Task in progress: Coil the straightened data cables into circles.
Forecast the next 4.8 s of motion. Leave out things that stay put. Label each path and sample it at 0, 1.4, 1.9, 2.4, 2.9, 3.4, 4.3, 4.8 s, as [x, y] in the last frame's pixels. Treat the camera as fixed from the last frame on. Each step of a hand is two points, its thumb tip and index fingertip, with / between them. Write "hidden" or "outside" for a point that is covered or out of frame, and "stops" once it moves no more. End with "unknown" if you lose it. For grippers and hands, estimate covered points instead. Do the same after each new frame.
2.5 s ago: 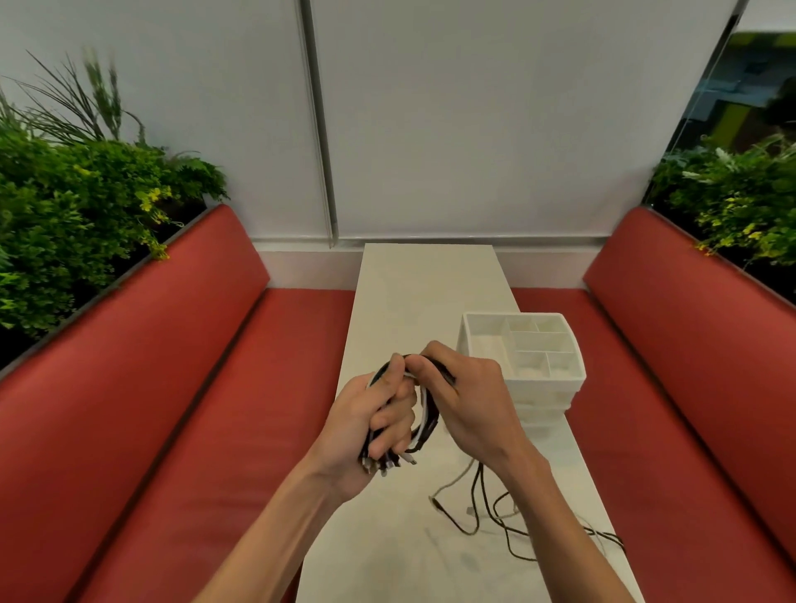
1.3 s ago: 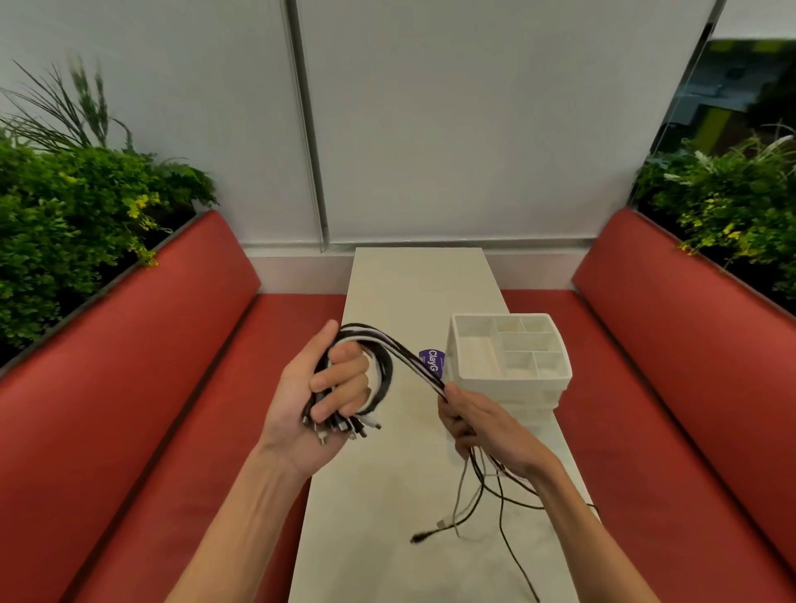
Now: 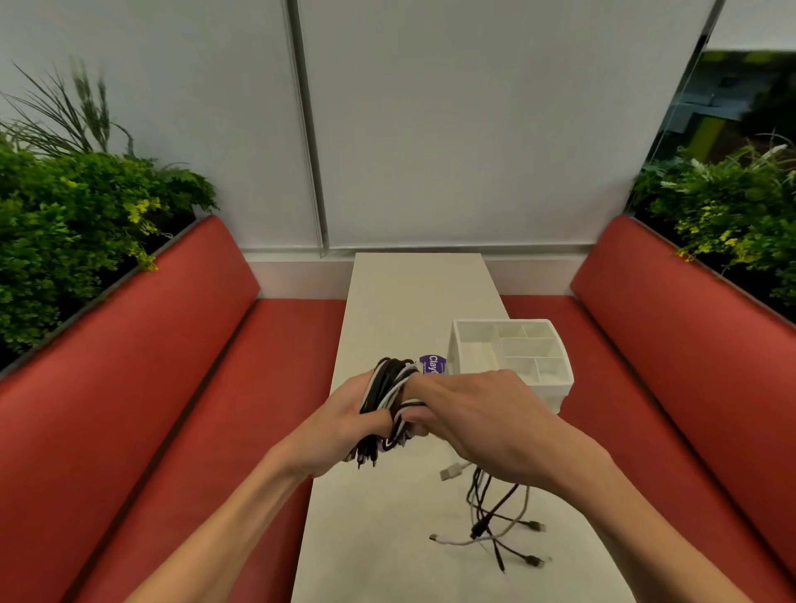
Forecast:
bundle of black and white data cables: [389, 404] [367, 375] [351, 365] [380, 377] [389, 429] [410, 447] [441, 458] [401, 428]
left hand: [392, 428]/[412, 411] [346, 333]/[352, 348] [369, 348]/[374, 330] [391, 388]/[412, 358] [391, 417]/[407, 437] [417, 463]/[424, 439] [432, 437]/[433, 436] [403, 416]/[379, 418]
right hand: [404, 413]/[416, 408] [462, 392]/[468, 426] [405, 428]/[426, 437] [391, 437]/[411, 412] [392, 425]/[414, 401] [388, 407]/[387, 377] [407, 405]/[438, 400] [479, 402]/[498, 449]

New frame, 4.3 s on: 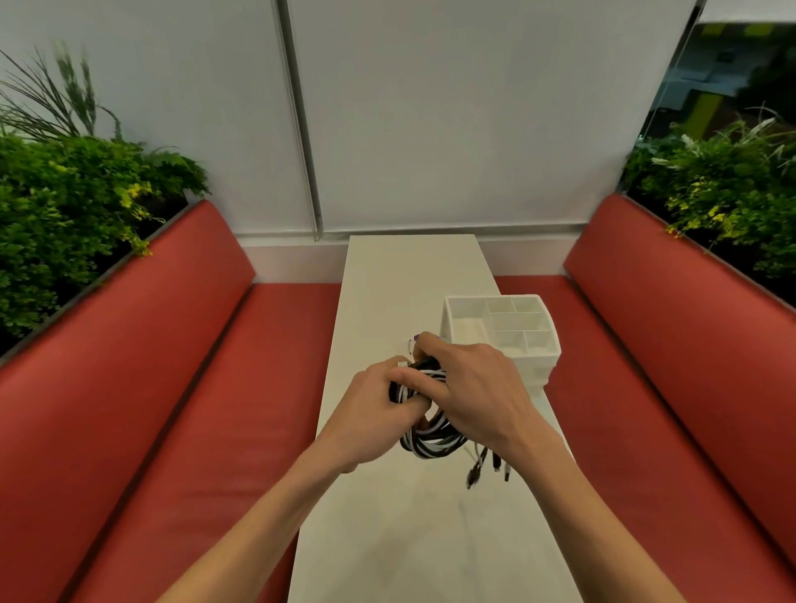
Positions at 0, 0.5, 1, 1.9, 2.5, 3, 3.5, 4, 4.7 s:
bundle of black and white data cables: [429, 416] [391, 390] [391, 399] [377, 334] [380, 333] [395, 375] [407, 401] [400, 448] [396, 408]
left hand: [421, 398]/[422, 397] [393, 379]/[370, 380] [404, 387]/[372, 399] [364, 314]/[376, 326] [388, 322]/[370, 330] [411, 351]/[397, 367] [426, 389]/[415, 399] [411, 442]/[394, 426] [417, 385]/[405, 397]
right hand: [397, 367]/[427, 365] [465, 364]/[483, 408] [476, 338]/[475, 336] [390, 386]/[392, 363] [397, 393]/[394, 407] [397, 372]/[392, 375] [379, 381]/[419, 360] [407, 379]/[417, 382] [404, 400]/[382, 397]

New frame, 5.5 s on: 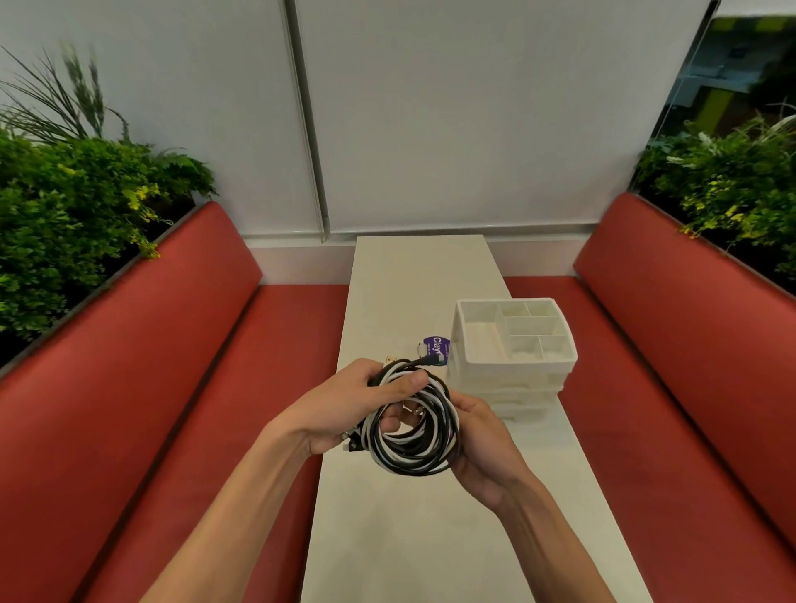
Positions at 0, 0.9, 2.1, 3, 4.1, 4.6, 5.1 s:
bundle of black and white data cables: [409, 420] [420, 426] [446, 443] [457, 516] [452, 548] [454, 550] [462, 561]
left hand: [429, 380]/[414, 409] [443, 380]/[428, 397] [449, 422]/[447, 399] [448, 495]/[451, 488] [447, 537]/[441, 540] [442, 538]/[438, 521] [451, 558]/[434, 549]
right hand: [424, 403]/[402, 392] [423, 398]/[409, 384] [441, 429]/[434, 415] [453, 484]/[460, 500] [461, 517]/[449, 504] [469, 523]/[456, 509] [488, 540]/[482, 517]

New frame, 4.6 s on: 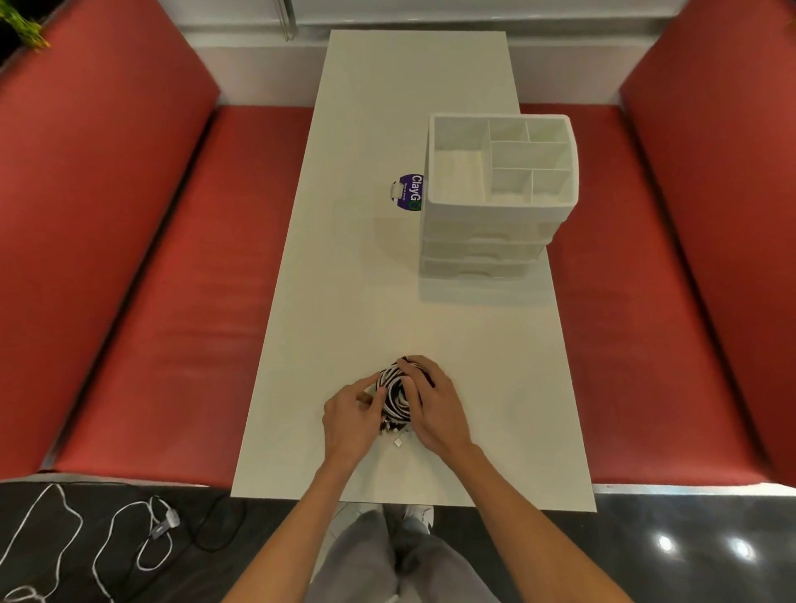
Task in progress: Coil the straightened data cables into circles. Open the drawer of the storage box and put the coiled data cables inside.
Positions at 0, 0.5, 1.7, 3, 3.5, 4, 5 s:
bundle of black and white data cables: [397, 397] [403, 406] [407, 409] [407, 409] [407, 409] [407, 409] [399, 420]
translucent plastic storage box drawer: [493, 225] [493, 225] [503, 225] [496, 259] stops
left hand: [381, 387]/[380, 372] [386, 406]/[373, 395] [468, 208]/[474, 188] [457, 198]/[463, 203] [457, 211]/[467, 188] [342, 370]/[346, 363] [395, 425]/[398, 425]
right hand: [412, 376]/[403, 361] [429, 393]/[428, 370] [493, 231]/[498, 234] [495, 283]/[492, 294] [492, 280]/[491, 292] [460, 359]/[464, 371] [410, 423]/[413, 407]

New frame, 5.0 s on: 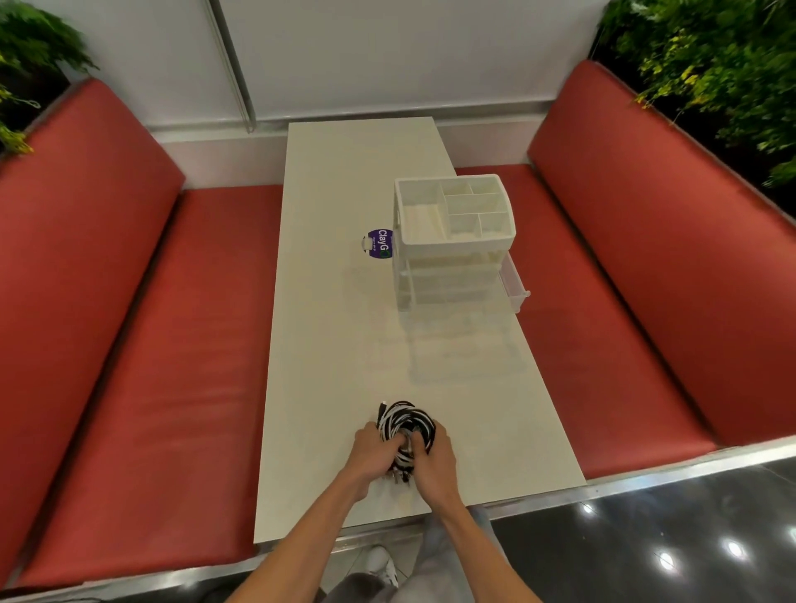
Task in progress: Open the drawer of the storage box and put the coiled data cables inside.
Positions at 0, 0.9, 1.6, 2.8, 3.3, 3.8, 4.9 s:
bundle of black and white data cables: [405, 434] [392, 395] [438, 319] [466, 270] [453, 268] [454, 263] [465, 229]
left hand: [404, 436]/[407, 436] [387, 396]/[376, 388] [447, 325]/[421, 314] [420, 245]/[434, 240] [420, 241]/[436, 236] [422, 241]/[434, 236] [438, 238]/[441, 224]
right hand: [417, 433]/[416, 420] [425, 373]/[388, 386] [472, 290]/[441, 323] [464, 258]/[476, 277] [448, 256]/[460, 267] [451, 261]/[472, 264] [463, 316]/[455, 297]

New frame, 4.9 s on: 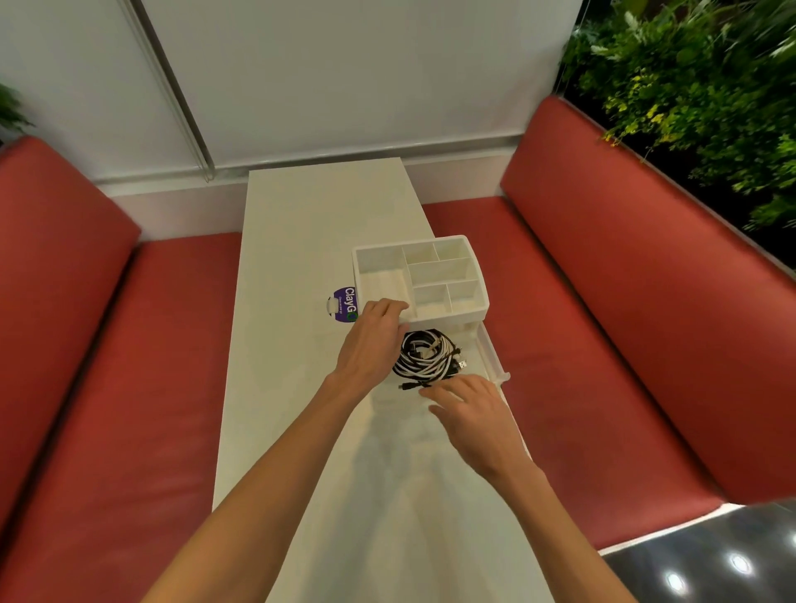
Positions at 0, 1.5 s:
translucent plastic storage box drawer: [440, 358] [424, 335]
left hand: [402, 322]/[404, 304] [391, 359]/[374, 329]
right hand: [436, 414]/[424, 391] [461, 350]/[468, 308]

